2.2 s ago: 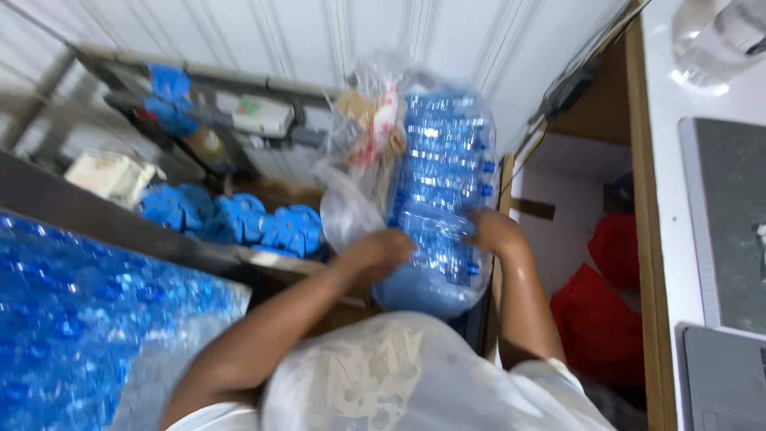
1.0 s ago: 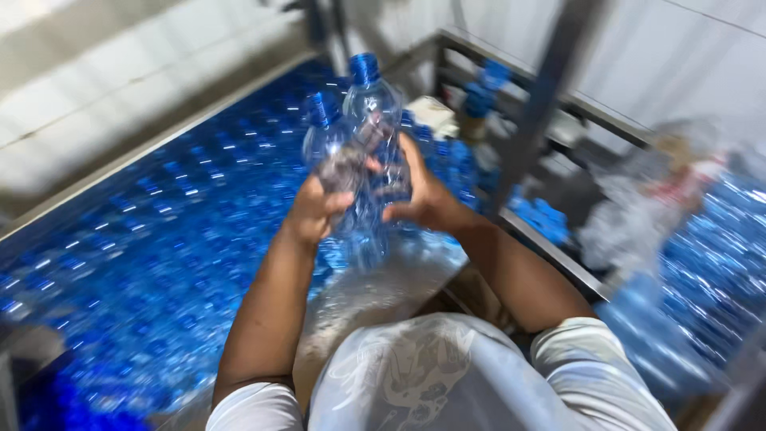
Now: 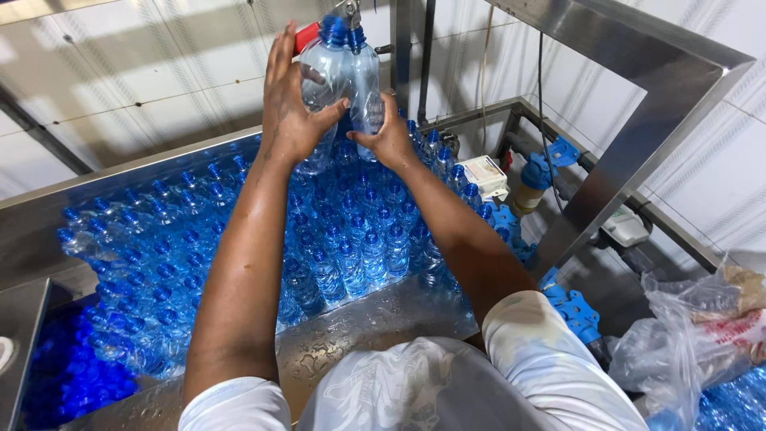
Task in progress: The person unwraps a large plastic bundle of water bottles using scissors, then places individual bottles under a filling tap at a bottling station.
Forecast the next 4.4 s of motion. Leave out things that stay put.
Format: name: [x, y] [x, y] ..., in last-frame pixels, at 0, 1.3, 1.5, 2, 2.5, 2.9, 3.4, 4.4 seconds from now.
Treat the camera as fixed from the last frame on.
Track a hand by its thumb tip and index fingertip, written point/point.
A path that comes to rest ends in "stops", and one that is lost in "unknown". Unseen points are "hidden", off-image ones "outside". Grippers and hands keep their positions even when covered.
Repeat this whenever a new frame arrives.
clear blue-necked plastic bottle: [321, 93] [296, 90] [296, 95] [315, 107] [319, 154] [303, 84] [298, 77] [314, 130]
left hand: [359, 90]/[330, 77] [329, 80]/[293, 66] [329, 89]/[298, 72] [348, 103]/[305, 83] [350, 147]/[299, 134] [343, 89]/[301, 49] [341, 84]/[294, 34] [344, 142]/[294, 114]

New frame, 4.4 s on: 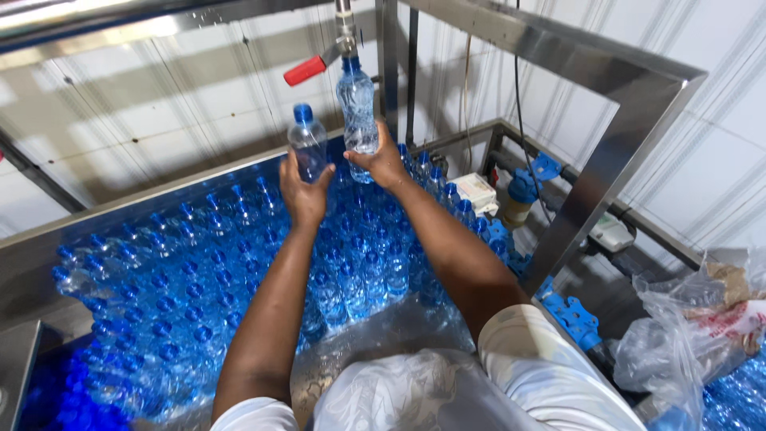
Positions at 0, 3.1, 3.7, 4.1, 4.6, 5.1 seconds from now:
clear blue-necked plastic bottle: [357, 117] hidden hidden [433, 303] stops
clear blue-necked plastic bottle: [310, 153] [354, 167] [349, 110] [347, 121] [350, 124] [378, 130]
clear blue-necked plastic bottle: hidden outside [365, 187] [337, 166] [309, 155] [331, 127]
left hand: [338, 163]/[290, 139] [356, 136]/[363, 114] [292, 128]/[350, 98] [355, 139]/[352, 117] [341, 137]/[310, 128] [362, 124]/[328, 96]
right hand: [325, 149]/[361, 105] outside [368, 227]/[384, 198] [346, 148]/[368, 141] [325, 157]/[352, 106] [363, 159]/[385, 110]

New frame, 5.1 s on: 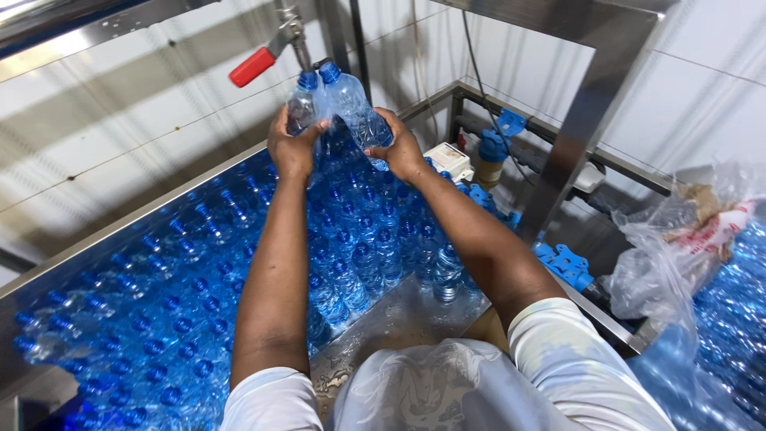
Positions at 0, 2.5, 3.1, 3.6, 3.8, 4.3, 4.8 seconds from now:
clear blue-necked plastic bottle: [306, 120] hidden [316, 128] [317, 121] [314, 120] [314, 124] [317, 195]
clear blue-necked plastic bottle: hidden outside [441, 185] [362, 108] [363, 112] [358, 106] [312, 102]
right hand: [346, 148]/[360, 92] outside [430, 240]/[456, 185] [354, 161]/[379, 124] [348, 168]/[379, 122] [357, 154]/[374, 96] [293, 158]/[314, 102]

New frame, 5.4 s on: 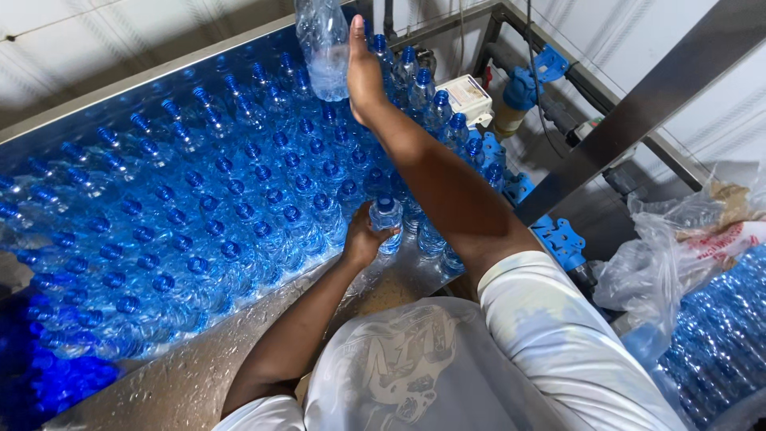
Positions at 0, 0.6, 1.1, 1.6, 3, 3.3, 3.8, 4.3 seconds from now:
clear blue-necked plastic bottle: [324, 42] [329, 40] [318, 11] [323, 5] [319, 52] outside [315, 20] [294, 112]
clear blue-necked plastic bottle: hidden hidden hidden hidden outside outside [455, 57] [342, 21]
left hand: [409, 227]/[377, 192] [415, 236]/[387, 193] [317, 165]/[319, 151] outside outside outside outside [324, 124]/[293, 105]
right hand: [356, 6]/[330, 64] [363, 26]/[341, 62] [356, 37]/[323, 43] [370, 44]/[332, 29] [760, 233]/outside outside [446, 138]/[497, 75] [336, 96]/[374, 29]

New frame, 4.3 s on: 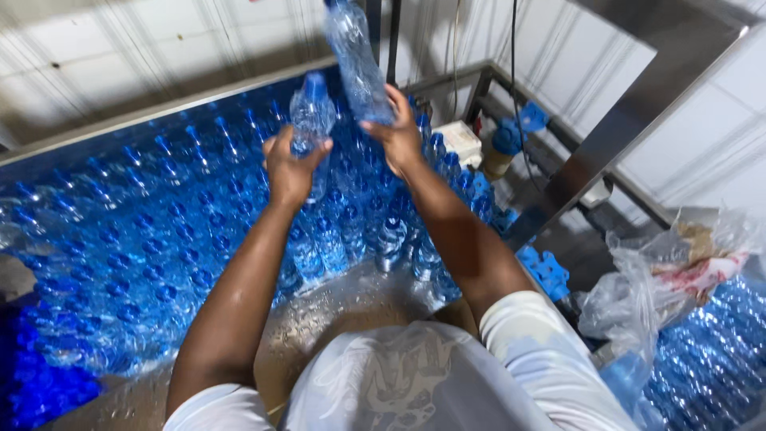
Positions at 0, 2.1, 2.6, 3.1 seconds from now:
clear blue-necked plastic bottle: [359, 62] hidden hidden [307, 85]
right hand: [350, 121]/[385, 71] [747, 319]/[750, 315] outside outside

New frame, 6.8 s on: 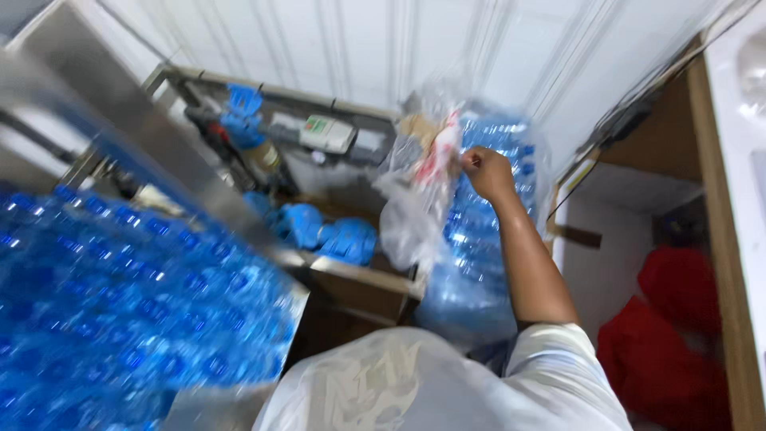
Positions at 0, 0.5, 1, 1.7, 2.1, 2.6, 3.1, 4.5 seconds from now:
clear blue-necked plastic bottle: hidden [495, 123] [523, 81] outside outside outside outside hidden
right hand: [453, 166]/[453, 159] [482, 128]/[480, 115] [504, 123]/[540, 95] outside outside outside outside [486, 208]/[482, 197]

